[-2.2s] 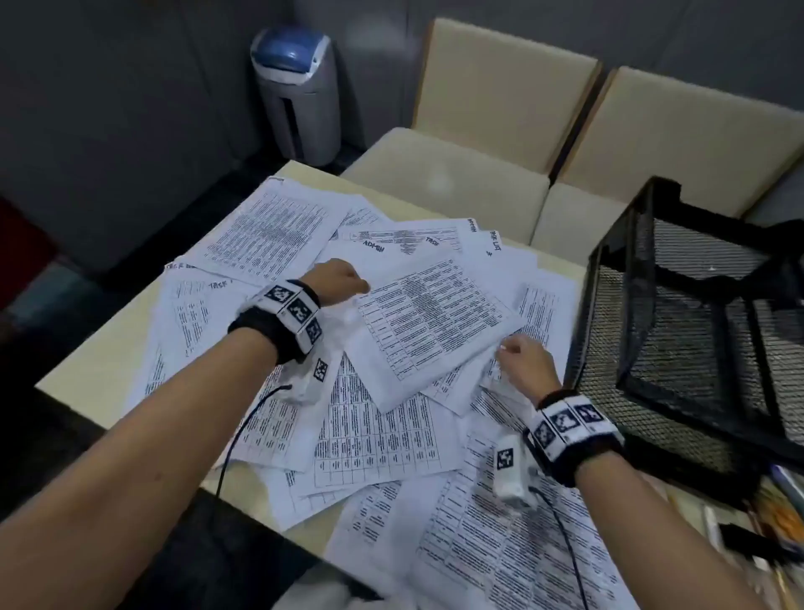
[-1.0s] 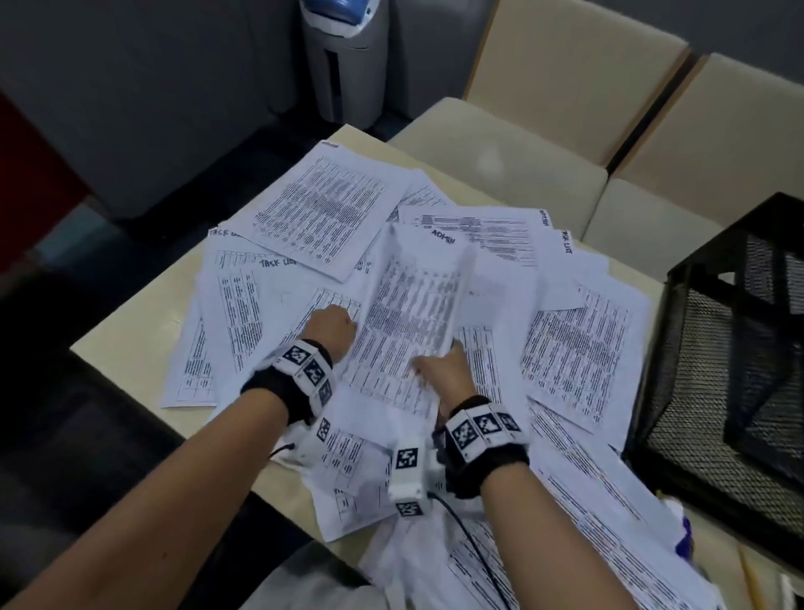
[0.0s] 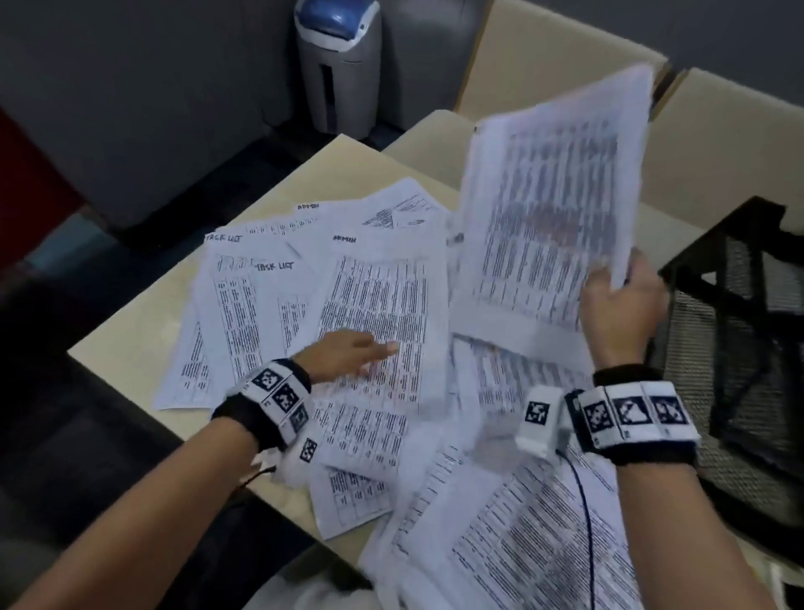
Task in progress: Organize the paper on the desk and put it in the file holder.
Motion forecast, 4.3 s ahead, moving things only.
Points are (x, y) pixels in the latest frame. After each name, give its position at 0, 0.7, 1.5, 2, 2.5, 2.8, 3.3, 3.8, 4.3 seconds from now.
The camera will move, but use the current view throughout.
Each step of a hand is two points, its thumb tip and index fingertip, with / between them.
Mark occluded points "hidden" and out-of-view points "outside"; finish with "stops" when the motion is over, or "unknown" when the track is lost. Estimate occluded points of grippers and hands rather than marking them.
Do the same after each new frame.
stack of printed sheets: (553, 220) (426, 325) (752, 113) (557, 328) outside outside outside (733, 426) (733, 426)
stack of printed sheets marked ADMIN: hidden hidden hidden hidden hidden hidden hidden (622, 598) (513, 579)
left hand: (406, 346)/(382, 361) (377, 339)/(344, 354) (551, 185)/(519, 150) (546, 316)/(510, 264) outside outside (790, 428)/(800, 375) (501, 452)/(457, 391) (421, 426)/(385, 364)
right hand: (609, 260)/(605, 257) (468, 361)/(482, 341) (758, 233)/(797, 243) (609, 319)/(639, 342) outside outside outside (671, 574)/(697, 533) (551, 500)/(546, 491)

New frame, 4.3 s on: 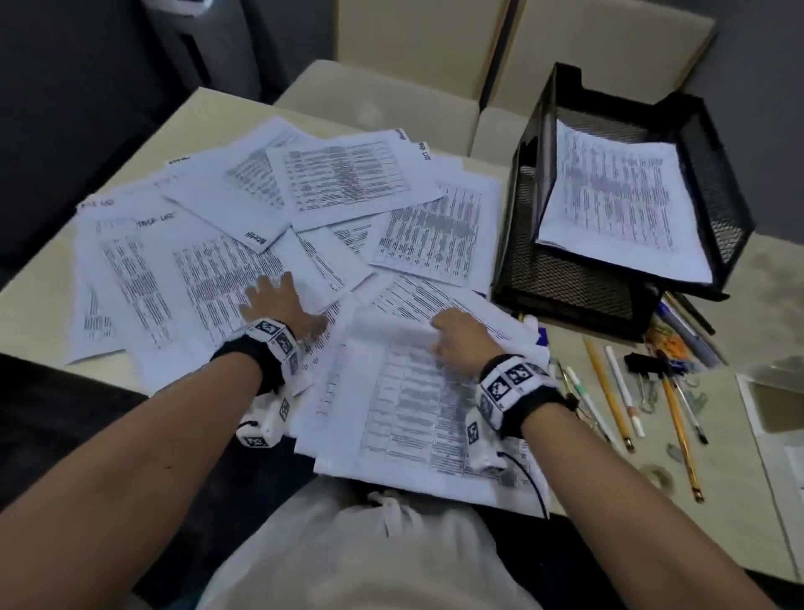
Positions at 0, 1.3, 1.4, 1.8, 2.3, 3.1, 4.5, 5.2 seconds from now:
stack of printed sheets marked ADMIN: (421, 409) (325, 295) (284, 295) (270, 265) (267, 291) (245, 267) (362, 80) (428, 104)
left hand: (325, 318)/(282, 277) (134, 229)/(143, 243) (163, 229)/(178, 242) (208, 219)/(213, 247) (199, 283)/(193, 283) (143, 256)/(160, 284) (272, 121)/(262, 101) (378, 71)/(372, 51)
right hand: (438, 341)/(435, 338) (340, 222)/(339, 228) (304, 227)/(303, 228) (306, 218)/(315, 202) (378, 224)/(401, 227) (310, 274)/(280, 265) (397, 130)/(424, 96) (488, 168)/(495, 159)

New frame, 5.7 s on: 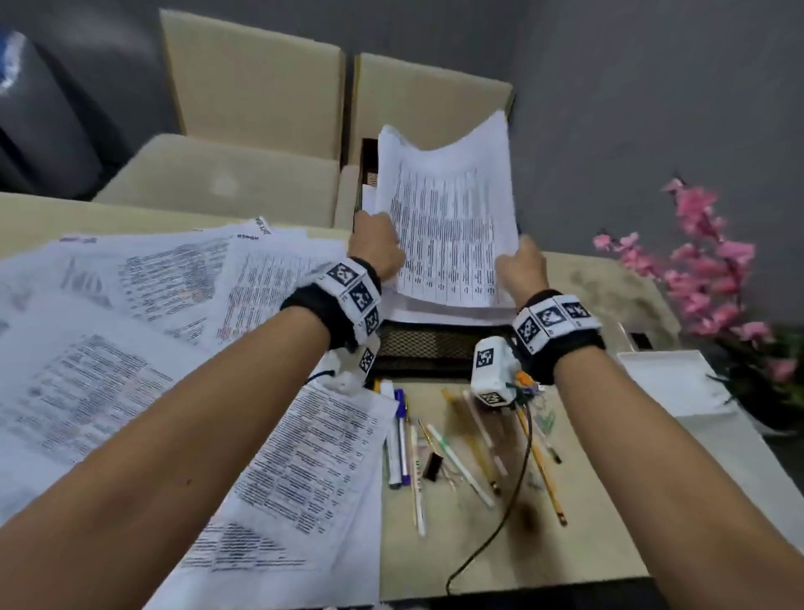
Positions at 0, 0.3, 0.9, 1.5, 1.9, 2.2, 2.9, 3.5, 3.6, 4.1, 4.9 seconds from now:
stack of printed sheets marked ADMIN: (448, 220) (437, 250) (442, 260) stops
stack of printed sheets marked ADMIN: hidden hidden (81, 385) (133, 417) (137, 423) (130, 375) (268, 393) (248, 342) (251, 338) (245, 335) (214, 149)
left hand: (388, 247)/(398, 244) (393, 297)/(391, 262) (133, 367)/(80, 354) (6, 426)/outside (37, 433)/(3, 450) outside/(6, 407) (174, 334)/(146, 321) (156, 284)/(150, 268) (160, 281)/(150, 270) (148, 274)/(117, 270) (31, 198)/(24, 185)
right hand: (506, 258)/(505, 243) (489, 297)/(512, 265) (271, 326)/(276, 321) (218, 344)/(192, 323) (129, 425)/(156, 390) (263, 391)/(280, 366) (302, 368)/(301, 355) (275, 327)/(271, 315) (274, 326)/(267, 315) (270, 325)/(283, 317) (205, 181)/(241, 164)

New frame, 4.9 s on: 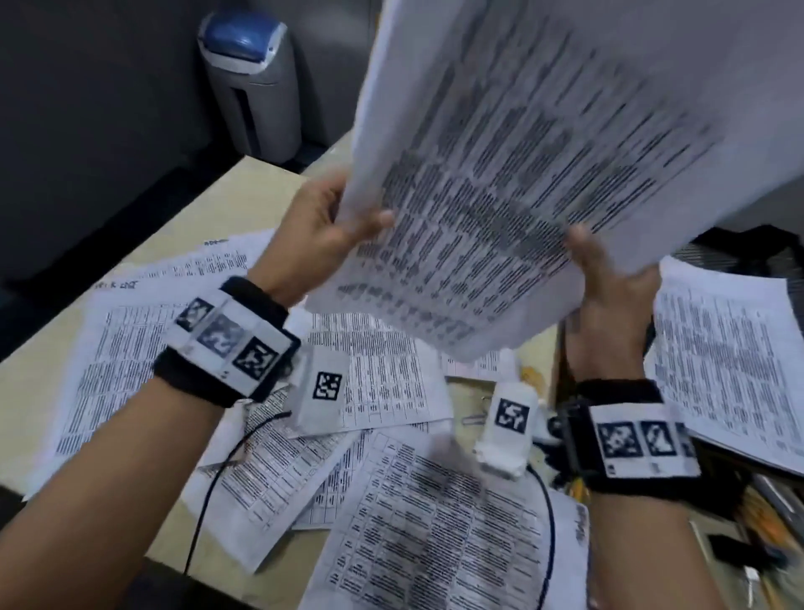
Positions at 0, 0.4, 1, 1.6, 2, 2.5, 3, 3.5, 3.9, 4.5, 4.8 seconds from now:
stack of printed sheets marked ADMIN: (515, 176) (410, 302) (474, 418) (642, 449) (605, 428) (627, 401) stops
stack of sheets marked ADMIN and TASK LIST: (446, 535) (446, 535) (446, 535) (446, 535) (446, 535) (486, 604) (375, 422) (335, 374) (320, 213) (266, 330) (279, 249)
left hand: (396, 212)/(395, 198) (393, 319)/(381, 270) (456, 370)/(420, 352) (617, 425)/(607, 410) (536, 404)/(520, 387) (343, 399)/(261, 356) (298, 397)/(293, 421) (161, 370)/(43, 368) (155, 334)/(146, 348) (221, 325)/(183, 338) (243, 315)/(206, 330)
right hand: (561, 229)/(602, 216) (450, 324)/(475, 292) (579, 458)/(562, 449) (743, 493)/(732, 490) (687, 481)/(700, 471) (510, 470)/(490, 458) (345, 350)/(338, 351) (375, 368)/(438, 326) (404, 216)/(399, 224) (312, 305)/(333, 278) (339, 239)/(340, 237)

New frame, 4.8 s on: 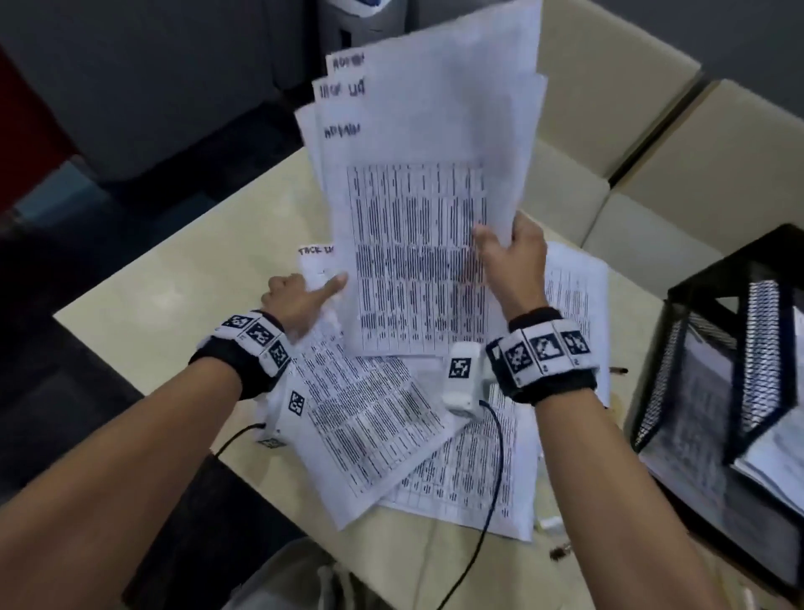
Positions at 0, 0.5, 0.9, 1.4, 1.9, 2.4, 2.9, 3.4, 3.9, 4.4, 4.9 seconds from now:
stack of sheets marked ADMIN and TASK LIST: (421, 220) (530, 283) (521, 343) (648, 496) (738, 514) (730, 487) stops
stack of sheets marked TASK LIST: (364, 415) (364, 415) (364, 415) (364, 415) (364, 415) (364, 415) (362, 390) (427, 359) (433, 364) (616, 259) (516, 349)
left hand: (354, 273)/(306, 277) (488, 243)/(478, 213) (485, 263)/(480, 273) (631, 426)/(590, 405) (694, 453)/(681, 422) (531, 367)/(525, 355) (335, 361)/(246, 357) (346, 294)/(339, 303) (396, 347)/(370, 338) (525, 222)/(490, 224) (484, 349)/(486, 300)
right hand: (474, 221)/(472, 219) (600, 286)/(639, 265) (617, 332)/(627, 330) (737, 598)/(712, 580) outside (680, 479)/(671, 466) (550, 380)/(526, 338) (417, 424)/(403, 392) (475, 375)/(509, 359) (649, 317)/(679, 285) (561, 371)/(576, 336)

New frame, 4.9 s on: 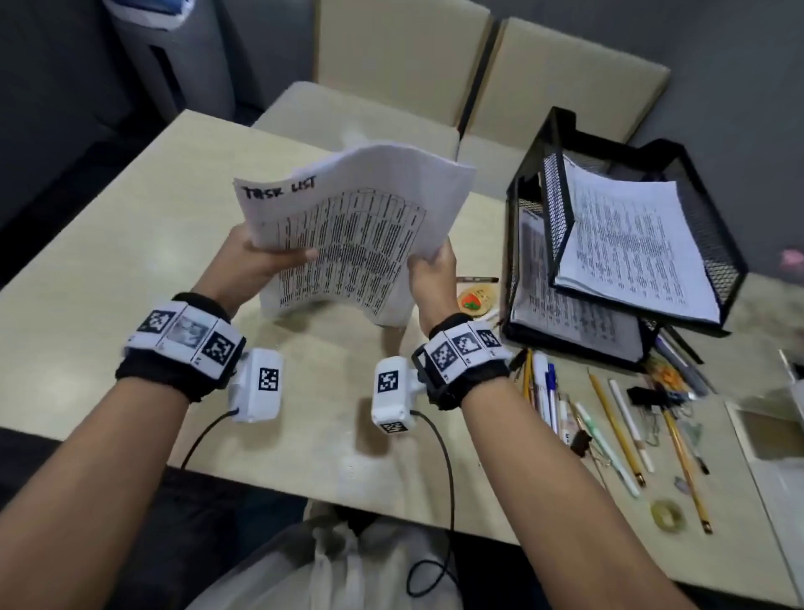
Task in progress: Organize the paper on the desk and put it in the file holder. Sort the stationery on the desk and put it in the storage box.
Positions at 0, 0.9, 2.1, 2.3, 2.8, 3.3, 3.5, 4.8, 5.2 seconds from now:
stack of sheets marked TASK LIST: (352, 245) (611, 338) (595, 327) stops
oval wooden keychain with strawberry picture: (475, 301) (475, 301) (476, 302) (487, 313) (797, 363) outside outside hidden outside
small orange keychain: (668, 377) (668, 377) (668, 377) (668, 377) (668, 377) (652, 380) (653, 382) outside hidden
left hand: (326, 254)/(319, 218) (548, 317)/(551, 313) (469, 319)/(461, 309) (479, 330)/(481, 320) (642, 376)/(638, 374) (662, 369)/(656, 352) (657, 381)/(652, 363) outside outside
right hand: (410, 261)/(414, 231) (650, 348)/(636, 342) (517, 338)/(506, 318) (512, 316)/(519, 291) outside outside outside outside outside

